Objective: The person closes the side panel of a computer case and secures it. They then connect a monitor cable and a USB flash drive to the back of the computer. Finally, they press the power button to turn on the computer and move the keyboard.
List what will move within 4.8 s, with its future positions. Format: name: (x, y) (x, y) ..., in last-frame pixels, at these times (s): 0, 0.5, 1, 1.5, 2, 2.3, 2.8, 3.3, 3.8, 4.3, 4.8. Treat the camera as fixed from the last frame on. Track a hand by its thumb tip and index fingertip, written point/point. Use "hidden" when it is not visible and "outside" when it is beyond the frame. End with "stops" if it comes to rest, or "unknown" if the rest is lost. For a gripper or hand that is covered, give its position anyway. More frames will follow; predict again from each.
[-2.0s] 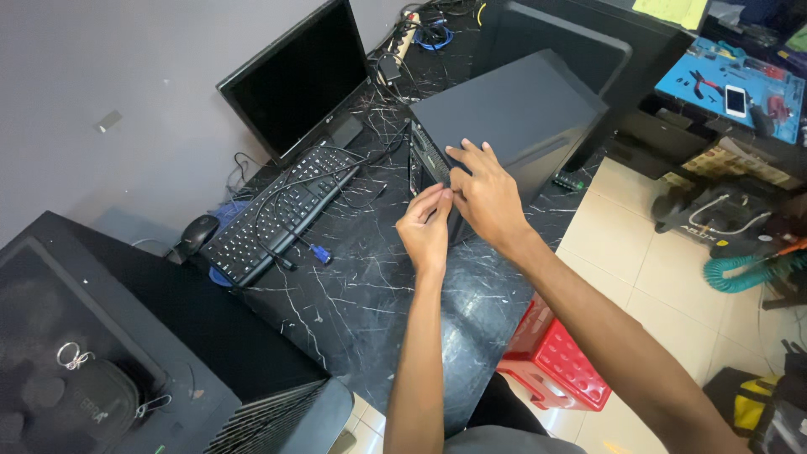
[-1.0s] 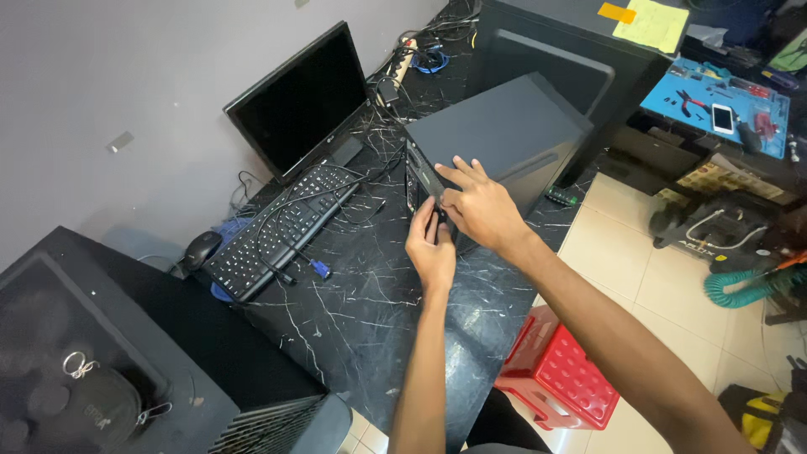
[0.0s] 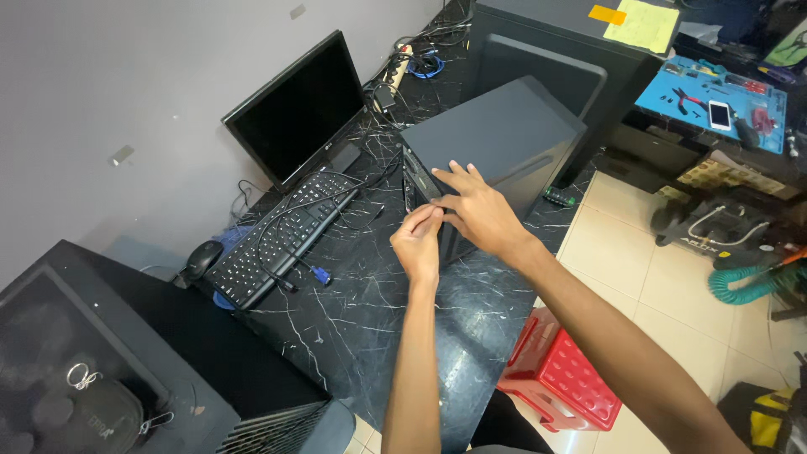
left hand: (444, 215)/(434, 208) (438, 223)/(427, 205) (464, 222)/(424, 138) (456, 214)/(436, 149) (462, 220)/(435, 149) (465, 216)/(436, 149) (470, 222)/(437, 149) (470, 224)/(436, 150) (468, 224)/(438, 150) (464, 222)/(437, 149) (445, 254)/(405, 217)

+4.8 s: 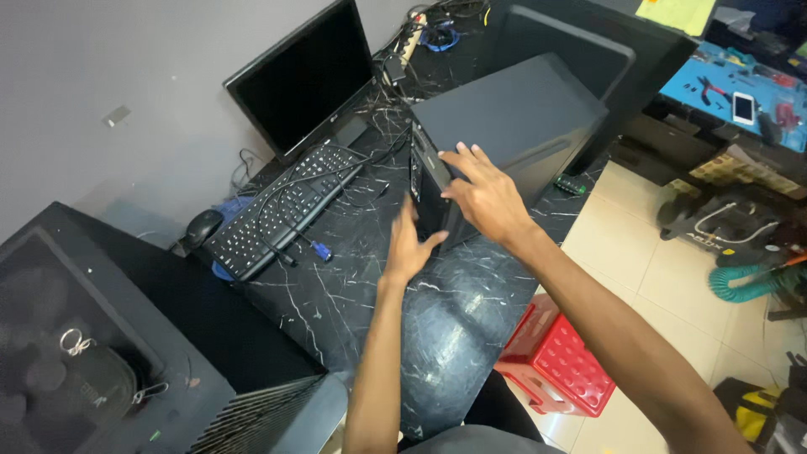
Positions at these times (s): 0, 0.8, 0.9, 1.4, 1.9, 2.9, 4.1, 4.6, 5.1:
left hand: (450, 237)/(411, 197) (434, 278)/(427, 273) (430, 279)/(425, 276) (430, 286)/(416, 265) (449, 257)/(433, 247) (434, 256)/(428, 254) (439, 256)/(420, 239) (438, 256)/(426, 247) (442, 256)/(420, 240)
right hand: (442, 198)/(454, 194) (430, 290)/(428, 288) (425, 288)/(427, 289) (416, 263)/(421, 265) (434, 251)/(432, 248) (423, 253)/(420, 247) (431, 255)/(433, 252) (427, 251)/(425, 244) (429, 255)/(431, 251)

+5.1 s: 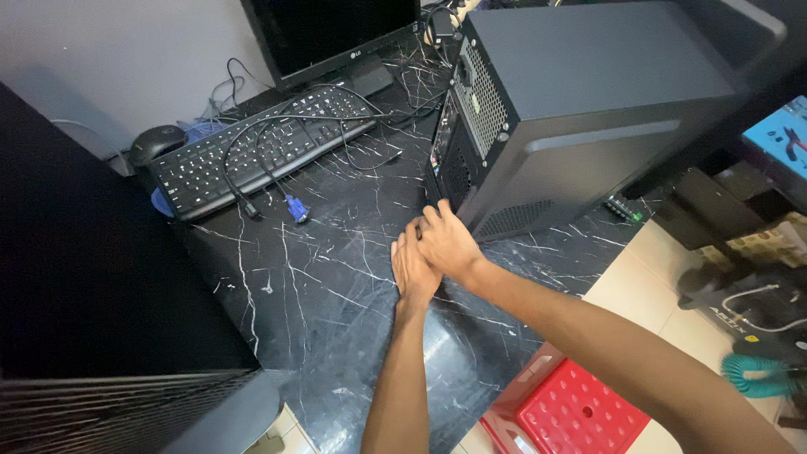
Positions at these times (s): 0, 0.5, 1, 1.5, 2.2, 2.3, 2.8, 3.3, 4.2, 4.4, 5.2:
left hand: (447, 252)/(423, 225) (447, 253)/(422, 224) (445, 258)/(422, 227) (443, 254)/(421, 228) (447, 255)/(421, 228) (444, 254)/(420, 227) (445, 256)/(419, 226) (446, 252)/(420, 226) (439, 255)/(422, 227) (436, 253)/(422, 226) (468, 233)/(439, 214)
right hand: (431, 248)/(434, 243) (429, 244)/(433, 243) (440, 251)/(442, 247) (433, 248)/(434, 243) (432, 248)/(433, 243) (430, 246)/(429, 238) (431, 247)/(432, 241) (434, 251)/(436, 245) (434, 248)/(436, 248) (437, 249)/(437, 250) (618, 179)/(665, 128)

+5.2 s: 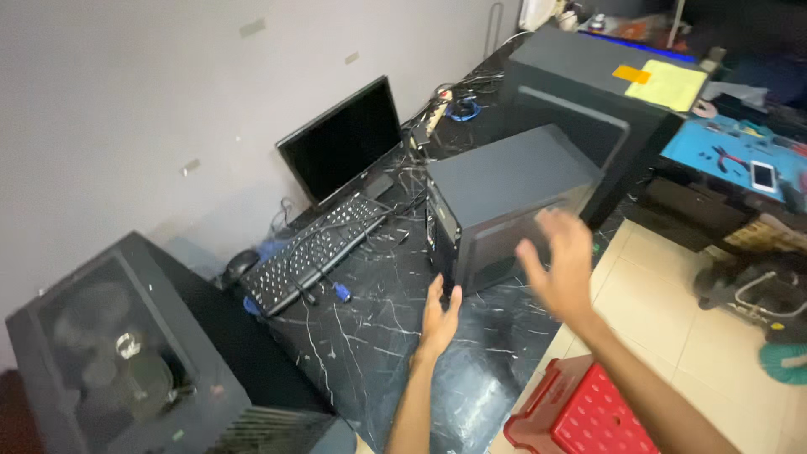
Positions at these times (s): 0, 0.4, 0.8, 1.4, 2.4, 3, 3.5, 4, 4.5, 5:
dark gray computer case: (504, 202) (507, 198) (520, 210) stops
VGA cable with blue connector: (342, 291) (342, 291) (342, 291) (342, 291) (342, 291) (342, 291) (342, 291) (342, 291) (339, 283) (411, 257)
black power cable: (318, 232) (318, 232) (318, 232) (306, 242) (392, 178) (407, 189) stops
left hand: (459, 292)/(441, 281) (473, 217)/(442, 210) (459, 215)/(437, 203) (316, 283)/(290, 291) (419, 175)/(416, 169) (445, 187)/(438, 177) (443, 186)/(444, 178) (414, 222)/(413, 226) (346, 269)/(345, 277) (407, 258)/(407, 251)
right hand: (525, 251)/(538, 223) (535, 174)/(570, 142) (555, 207)/(586, 186) (440, 204)/(432, 204) (466, 170)/(468, 159) (458, 163)/(467, 163) (457, 162)/(465, 164) (442, 173)/(437, 163) (394, 260)/(376, 248) (417, 173)/(405, 169)

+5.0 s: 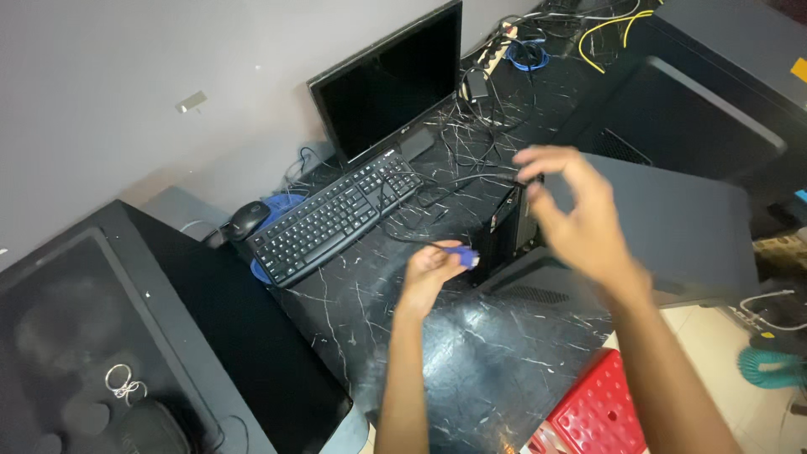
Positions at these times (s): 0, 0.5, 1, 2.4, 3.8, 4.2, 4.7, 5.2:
VGA cable with blue connector: (463, 256) (481, 205) (495, 196) (496, 199) hidden hidden hidden hidden
left hand: (462, 262)/(460, 249) (487, 208)/(483, 194) (496, 199)/(494, 186) (502, 208)/(499, 199) (785, 257)/(769, 239) (788, 252)/(763, 223) (794, 252)/(770, 224) (769, 288)/outside
right hand: (533, 191)/(521, 184) (538, 158)/(543, 151) (537, 157)/(540, 155) (533, 159)/(538, 158) (757, 253)/(742, 245) (673, 263)/(666, 239) (732, 248)/(729, 219) outside

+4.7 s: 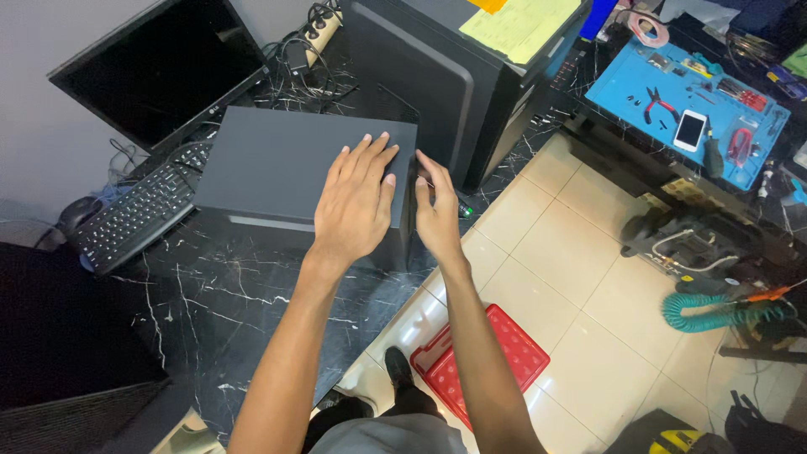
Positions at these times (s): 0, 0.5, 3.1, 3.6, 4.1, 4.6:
black keyboard: (141, 209) (141, 209) (141, 209) (141, 209) (151, 204) (158, 225)
left hand: (395, 180)/(397, 156) (342, 215)/(363, 197) (201, 397)/(214, 378) (208, 325)/(209, 314) (163, 296)/(165, 289) (115, 290)/(92, 279)
right hand: (423, 186)/(417, 157) (436, 206)/(442, 187) outside (169, 258)/(178, 255) (163, 197)/(181, 194) (193, 218)/(211, 212)

